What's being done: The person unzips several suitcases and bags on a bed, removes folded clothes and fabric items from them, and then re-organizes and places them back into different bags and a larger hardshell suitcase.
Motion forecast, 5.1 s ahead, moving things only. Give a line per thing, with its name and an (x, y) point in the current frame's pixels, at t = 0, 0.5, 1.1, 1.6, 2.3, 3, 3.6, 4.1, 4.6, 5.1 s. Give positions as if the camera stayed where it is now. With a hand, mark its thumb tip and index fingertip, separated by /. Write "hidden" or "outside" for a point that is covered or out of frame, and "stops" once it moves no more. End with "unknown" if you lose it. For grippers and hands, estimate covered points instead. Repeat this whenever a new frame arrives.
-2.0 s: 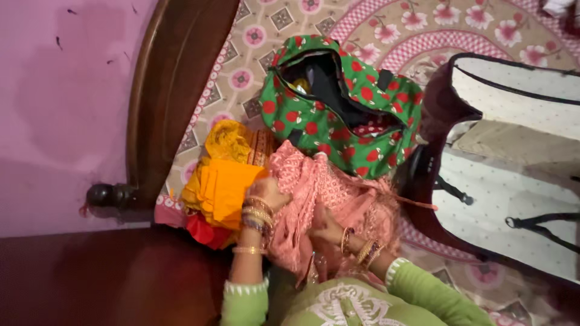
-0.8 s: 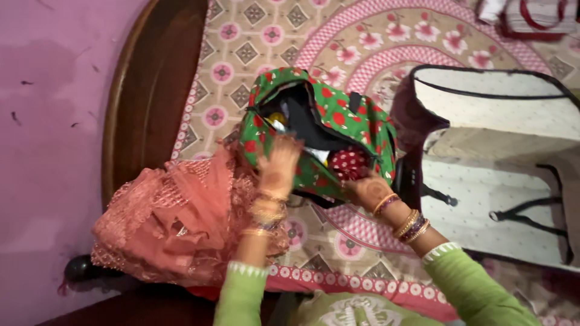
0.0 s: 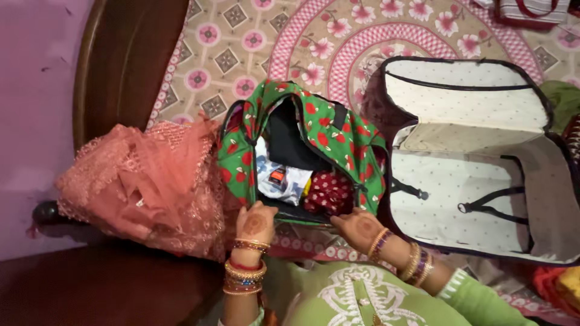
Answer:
green apple-print duffel bag: (301, 154) (289, 147) (297, 154) (301, 143) stops
left hand: (270, 217)/(276, 213) (319, 225)/(314, 208) (336, 232)/(335, 210) (367, 213)/(376, 193) (414, 215)/(421, 204) (398, 204)/(398, 198) (378, 201)/(378, 201) (361, 193)/(366, 188) (380, 207)/(379, 204) (377, 207)/(374, 197)
right hand: (340, 231)/(335, 224) (336, 126)/(334, 108) (422, 154)/(421, 145) (418, 204)/(424, 193) (434, 204)/(429, 205) (484, 219)/(476, 210) outside outside outside/(575, 206) outside

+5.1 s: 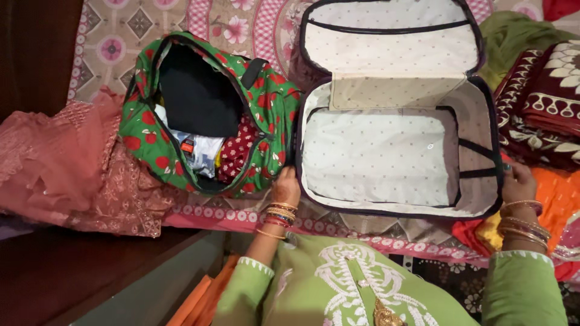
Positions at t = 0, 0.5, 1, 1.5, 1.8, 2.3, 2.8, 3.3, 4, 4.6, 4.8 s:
folded black trousers: (199, 95) (199, 95) (199, 95) (199, 95) (199, 95) (199, 95) (199, 95) (208, 101) (121, 87) (188, 203) (203, 172)
left hand: (294, 178)/(292, 169) (300, 162)/(292, 160) (302, 161)/(291, 154) (305, 164)/(289, 152) (289, 165)/(282, 156) (213, 171)/(209, 161) (207, 153)/(195, 140) (191, 169)/(165, 148) (188, 180)/(193, 166) (170, 189)/(185, 172) (167, 186)/(180, 169)
right hand: (505, 160)/(503, 157) (483, 166)/(501, 146) (488, 164)/(504, 148) (496, 161)/(515, 145) (509, 159)/(527, 143) (355, 173)/(349, 158) (228, 159)/(216, 148) (209, 132)/(198, 109) (137, 69)/(107, 48) (215, 266)/(193, 249) (236, 264)/(213, 249)

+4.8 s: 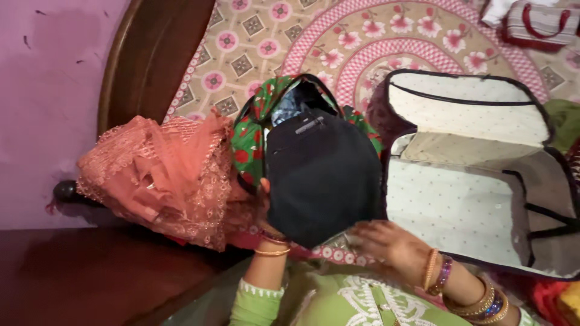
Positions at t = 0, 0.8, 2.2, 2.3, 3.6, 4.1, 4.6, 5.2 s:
folded black trousers: (322, 179) (293, 216) (217, 169) (212, 171) (200, 205) (169, 158) hidden hidden
white shirt with blue print and orange tag: (286, 162) (286, 162) (288, 179) (285, 177) (216, 169) (207, 161) hidden hidden
blue mottled collared shirt: (292, 107) (292, 107) (292, 107) (292, 107) (291, 117) (277, 108) (208, 171) (215, 169)
left hand: (297, 184)/(302, 173) (281, 241)/(265, 218) (213, 195)/(203, 193) (213, 200)/(193, 197) (200, 163)/(195, 156) (178, 168)/(165, 159) (194, 203)/(177, 196) (246, 198)/(243, 180)
right hand: (368, 267)/(350, 247) (345, 218)/(331, 202) (285, 179)/(285, 165) (291, 181)/(291, 163) (285, 125)/(289, 111) (298, 124)/(289, 102) (260, 171)/(242, 162) (323, 202)/(323, 163)

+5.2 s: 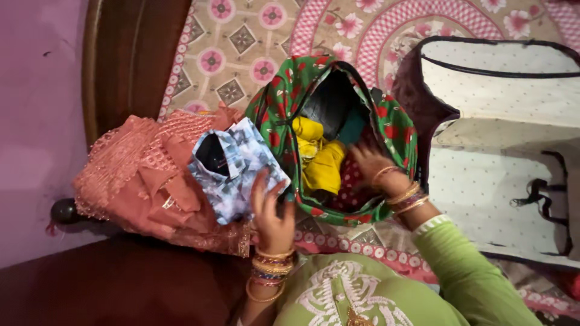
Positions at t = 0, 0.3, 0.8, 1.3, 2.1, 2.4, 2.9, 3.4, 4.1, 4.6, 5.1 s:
red cloth with white dots: (355, 181) (375, 156) (376, 149) (262, 96) outside outside (487, 91) (407, 36) (407, 36) (406, 39) (388, 55)
folded turquoise cloth: (352, 129) (352, 129) (352, 129) (352, 129) (352, 129) (352, 129) (352, 129) (352, 129) (362, 140) (377, 158) (366, 163)
left hand: (288, 198)/(283, 179) (355, 176)/(358, 159) (382, 171)/(371, 165) (269, 127)/(218, 88) (399, 202)/(407, 182) (394, 209)/(403, 193) (357, 205)/(357, 191) (338, 157)/(333, 147) (349, 160)/(343, 142) (354, 155)/(346, 143) (357, 153)/(345, 134)
right hand: (356, 188)/(354, 146) (389, 171)/(396, 130) (406, 167)/(404, 140) (380, 181)/(376, 156) outside outside (493, 79)/(481, 76) (345, 162)/(340, 147) (366, 158)/(367, 155) (406, 76)/(417, 56) (384, 61)/(407, 61)

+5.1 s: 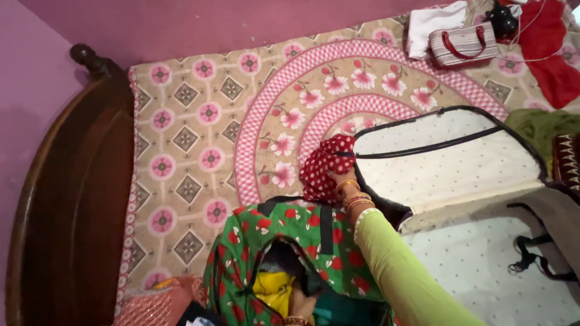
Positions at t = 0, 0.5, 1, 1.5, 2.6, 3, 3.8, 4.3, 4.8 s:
green apple-print duffel bag: (295, 267) (295, 267) (295, 267) (303, 280) outside stops
red cloth with white dots: (328, 168) (340, 151) (296, 162) stops
folded turquoise cloth: (343, 310) (347, 304) (352, 303) (346, 262) (345, 273) (311, 298) outside outside outside
green garment in clear plastic: hidden hidden hidden hidden hidden hidden (329, 316) outside outside
left hand: (336, 278)/(316, 259) (338, 279)/(317, 258) (338, 278)/(312, 258) (343, 268)/(314, 261) (358, 293)/(340, 280) (307, 299)/(310, 294) outside outside outside
right hand: (327, 171)/(349, 162) (363, 149)/(362, 146) (329, 294)/(328, 297) (365, 232)/(361, 226) (366, 298)/(373, 275) outside/(323, 306) (341, 269)/(339, 258) (327, 280)/(330, 269) outside

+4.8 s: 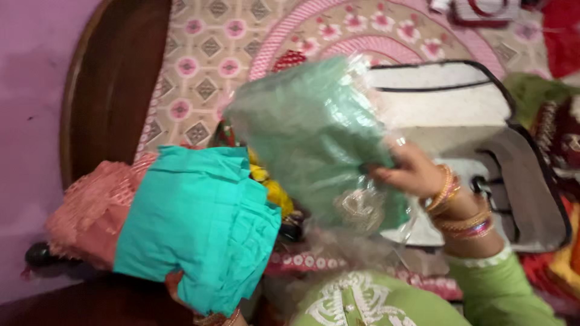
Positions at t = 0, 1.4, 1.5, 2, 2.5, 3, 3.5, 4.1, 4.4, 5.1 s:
green apple-print duffel bag: (254, 168) (254, 168) (254, 168) (254, 168) (254, 168) (254, 168) (254, 168) (284, 152) (286, 154) (288, 171)
folded turquoise cloth: (199, 225) (297, 194) (320, 181) (406, 170) (395, 178) (397, 164) (386, 172) (395, 170) stops
green garment in clear plastic: (322, 145) (398, 190) (398, 186) (404, 223) stops
left hand: (195, 261)/(202, 248) (271, 236)/(272, 223) (297, 217)/(299, 206) (376, 178)/(377, 180) (368, 181)/(354, 172) (384, 215)/(373, 187) (378, 219)/(370, 207) (321, 206)/(289, 189) (342, 222)/(337, 210) (300, 207)/(305, 205)
right hand: (378, 171)/(366, 150) (399, 217)/(420, 192) (396, 212)/(416, 191) (463, 161)/(449, 161) (381, 210)/(374, 180) (357, 176)/(357, 152) (389, 170)/(395, 140) (356, 169)/(348, 155) (304, 186)/(304, 184) (313, 207)/(317, 209)

